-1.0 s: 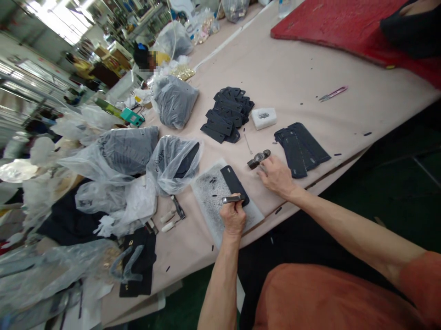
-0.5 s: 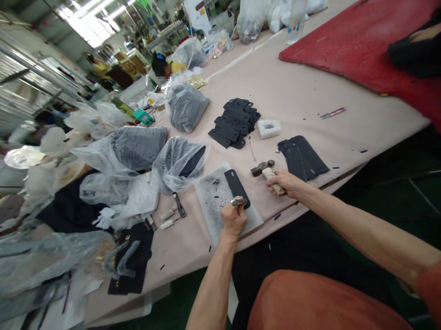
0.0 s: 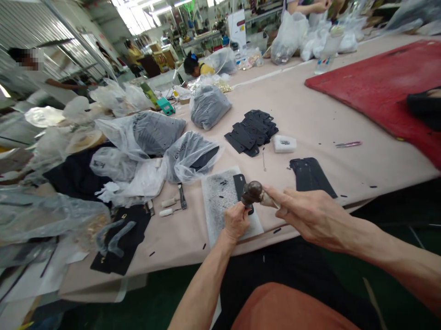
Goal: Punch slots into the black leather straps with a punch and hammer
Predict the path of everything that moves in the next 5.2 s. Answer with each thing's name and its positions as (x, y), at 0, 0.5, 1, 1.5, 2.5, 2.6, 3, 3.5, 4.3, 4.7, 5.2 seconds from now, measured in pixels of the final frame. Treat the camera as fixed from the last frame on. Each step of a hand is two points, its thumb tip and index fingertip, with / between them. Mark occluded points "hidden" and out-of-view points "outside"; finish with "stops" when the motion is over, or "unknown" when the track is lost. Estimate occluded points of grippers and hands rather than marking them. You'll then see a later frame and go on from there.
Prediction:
ball-peen hammer with wrapped handle: (267, 198) (273, 193) (265, 202) (277, 194) stops
steel slot punch: (245, 205) (249, 203) (248, 208) (232, 202) (222, 204) (221, 203) (218, 204) (220, 202) stops
black leather strap: (242, 192) (242, 192) (242, 192) (242, 192) (242, 192) (244, 193) (243, 196) (244, 150) (246, 131) stops
black leather strap: (303, 176) (303, 176) (303, 176) (303, 176) (303, 176) (303, 176) (303, 176) (303, 176) (303, 177) (296, 174) (251, 209)
left hand: (245, 209)/(248, 211) (245, 209)/(248, 210) (245, 208)/(247, 211) (240, 206)/(244, 203) (232, 207)/(234, 207) (231, 206)/(233, 207) (230, 205)/(232, 206) (231, 205)/(232, 206) (233, 204)/(234, 207) stops
right hand: (282, 211)/(265, 186) (283, 212)/(264, 188) (288, 213)/(263, 193) (278, 197)/(276, 189) (247, 202)/(250, 198) (250, 200)/(251, 199) (250, 200)/(252, 200) (253, 156)/(252, 156) (303, 185)/(307, 181) (296, 176)/(298, 179) (255, 207)/(251, 196)

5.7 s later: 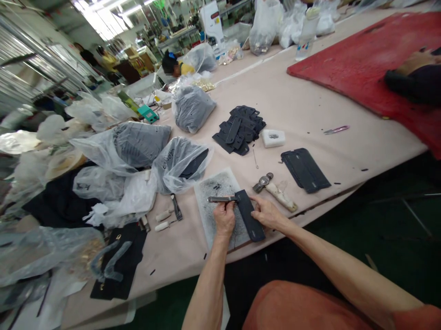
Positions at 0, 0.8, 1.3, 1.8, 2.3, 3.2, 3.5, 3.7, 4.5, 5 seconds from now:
ball-peen hammer with wrapped handle: (274, 192) (274, 192) (274, 192) (274, 192) (274, 192) (274, 192) (274, 192) (274, 191) (269, 155) (248, 171)
steel slot punch: (223, 199) (201, 213) (219, 203) (223, 201) (225, 199) (232, 196) (232, 197) (235, 197) (239, 193) (238, 192)
black leather strap: (249, 215) (244, 223) (250, 217) (251, 217) (250, 223) stops
left hand: (232, 201)/(234, 198) (213, 209)/(215, 210) (228, 204)/(231, 205) (232, 203)/(235, 200) (235, 201)/(238, 198) (237, 200)/(240, 198) (237, 200)/(239, 197) (238, 201)/(240, 200) stops
right hand: (255, 214)/(247, 199) (250, 206)/(249, 202) (259, 222)/(265, 230) (250, 203)/(245, 196) (249, 207)/(245, 200) (248, 207)/(244, 203) (263, 200)/(260, 193) (277, 197)/(279, 190) (268, 185)/(259, 144) (261, 196)/(239, 168)

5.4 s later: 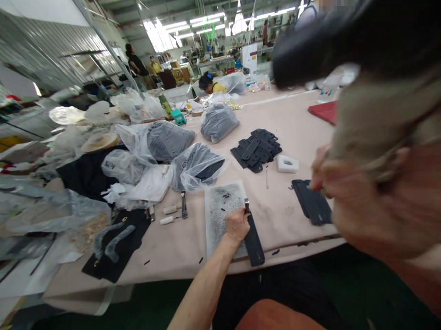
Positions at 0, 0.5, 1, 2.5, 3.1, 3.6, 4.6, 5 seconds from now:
ball-peen hammer with wrapped handle: (280, 197) (288, 206) (293, 208) (293, 208) (293, 208) (293, 208) (291, 208) (290, 212)
steel slot punch: (247, 205) (247, 207) (242, 208) (236, 214) (235, 215) (237, 215) (245, 213) (249, 214)
black leather strap: (253, 240) (253, 240) (252, 239) (244, 206) stops
left hand: (244, 215)/(247, 214) (245, 214)/(247, 214) (244, 213)/(246, 214) (243, 220)/(246, 217) (243, 220)/(246, 217) (244, 220)/(247, 217) (246, 221)/(247, 223) (246, 222)/(249, 221)

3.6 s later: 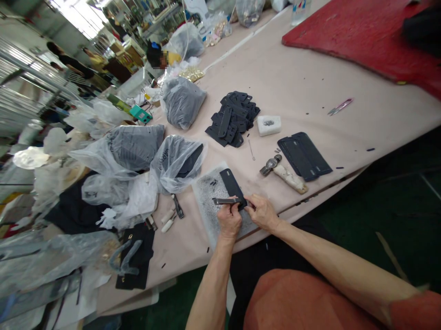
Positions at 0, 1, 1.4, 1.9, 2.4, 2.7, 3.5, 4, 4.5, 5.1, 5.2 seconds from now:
ball-peen hammer with wrapped handle: (283, 173) (280, 174) (282, 176) (263, 162) (231, 173) (238, 198) (231, 202) (244, 190) (273, 171) (276, 175) (276, 175)
steel slot punch: (226, 201) (234, 196) (238, 196) (239, 195) (238, 195) (240, 200) (239, 199) (240, 199) (233, 197) (211, 202) (214, 205)
left hand: (234, 203)/(237, 199) (237, 203)/(239, 204) (237, 204)/(240, 202) (238, 204)/(240, 202) (238, 204)/(240, 203) (238, 203)/(240, 202) (238, 204)/(240, 202) (237, 204)/(240, 202) (236, 204)/(239, 202) (222, 203)/(225, 207) (224, 206)/(226, 207)
right hand: (247, 208)/(242, 199) (269, 189)/(269, 176) (280, 189)/(284, 185) (258, 194)/(257, 171) (240, 207)/(210, 178) (250, 212)/(223, 195) (250, 215)/(218, 192) (259, 208)/(235, 191) (262, 185)/(260, 177) (244, 195)/(243, 194) (245, 196)/(245, 196)

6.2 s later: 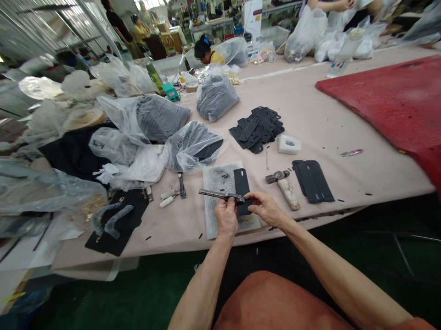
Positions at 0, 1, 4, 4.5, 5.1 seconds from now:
left hand: (234, 196)/(233, 198) (224, 194)/(225, 195) (227, 202)/(225, 204) stops
right hand: (250, 208)/(245, 199) (272, 208)/(270, 206) unknown

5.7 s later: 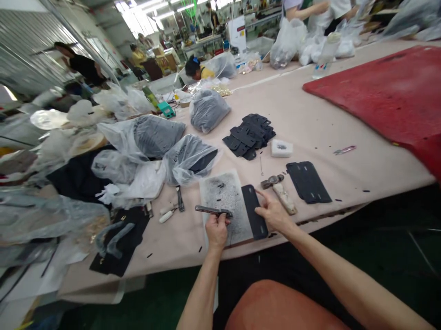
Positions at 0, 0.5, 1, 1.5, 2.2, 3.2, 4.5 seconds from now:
ball-peen hammer with wrapped handle: (280, 192) (280, 192) (280, 192) (280, 192) (280, 192) (278, 189) (252, 189)
steel slot punch: (214, 211) (221, 200) (227, 197) (229, 198) (235, 196) (238, 194) (242, 198)
black leather strap: (254, 212) (248, 222) (248, 222) (248, 221) (251, 219) (249, 225) (249, 225)
left hand: (224, 213)/(225, 216) (231, 205)/(231, 202) (236, 200)/(238, 197) (237, 201)/(240, 198) (239, 200)/(241, 196) (240, 201)/(242, 200) (240, 202)/(243, 201)
right hand: (260, 207)/(258, 189) (250, 218)/(248, 204) (250, 218)/(249, 205) (249, 219)/(248, 207) (253, 218)/(252, 208) (276, 197)/(277, 183) (274, 197)/(257, 170)

